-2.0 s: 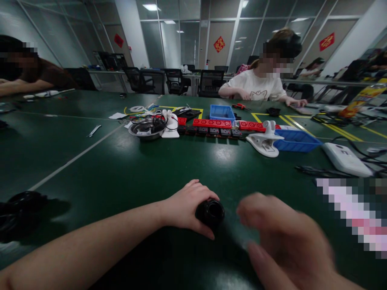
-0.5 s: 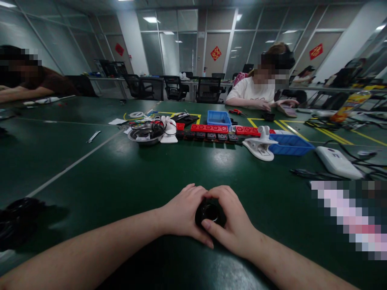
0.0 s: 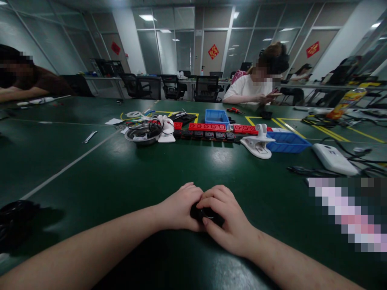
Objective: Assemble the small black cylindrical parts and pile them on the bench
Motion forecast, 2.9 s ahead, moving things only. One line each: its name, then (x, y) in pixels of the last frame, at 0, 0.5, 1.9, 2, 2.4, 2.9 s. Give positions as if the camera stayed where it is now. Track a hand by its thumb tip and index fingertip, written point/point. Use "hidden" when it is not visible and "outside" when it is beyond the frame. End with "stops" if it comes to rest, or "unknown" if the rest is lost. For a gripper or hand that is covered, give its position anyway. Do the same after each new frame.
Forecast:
left hand: (205, 227)/(204, 210) (201, 234)/(208, 213) (209, 235)/(210, 204) (209, 234)/(210, 204) (205, 229)/(206, 211) (206, 232)/(211, 212)
right hand: (207, 218)/(198, 211) (208, 224)/(193, 219) (204, 218)/(202, 201) (202, 216)/(203, 202) (207, 217)/(199, 213) (213, 234)/(196, 234)

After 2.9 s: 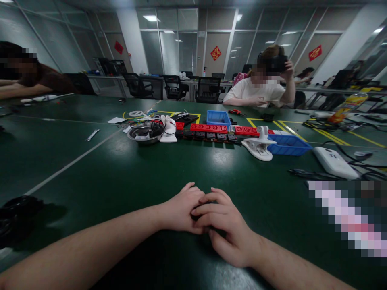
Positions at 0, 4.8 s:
black cylindrical part: (203, 219) (207, 211)
right hand: (214, 233)/(197, 233) (197, 217)/(205, 197)

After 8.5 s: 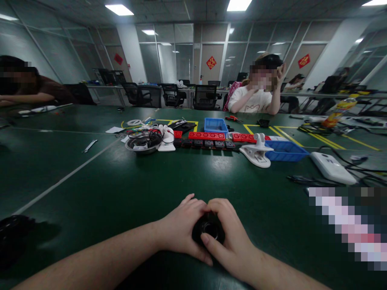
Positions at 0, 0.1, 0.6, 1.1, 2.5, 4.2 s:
black cylindrical part: (209, 230) (208, 230) (208, 234) (202, 234) (204, 241) (209, 245)
left hand: (210, 264)/(215, 215) (213, 265)/(212, 217) (205, 254)/(206, 226) (205, 254)/(209, 236) (206, 260)/(213, 231) unknown
right hand: (205, 233)/(203, 216) (202, 234)/(205, 219) (206, 237)/(204, 232) (219, 252)/(213, 265) (216, 262)/(202, 257) (208, 258)/(198, 241)

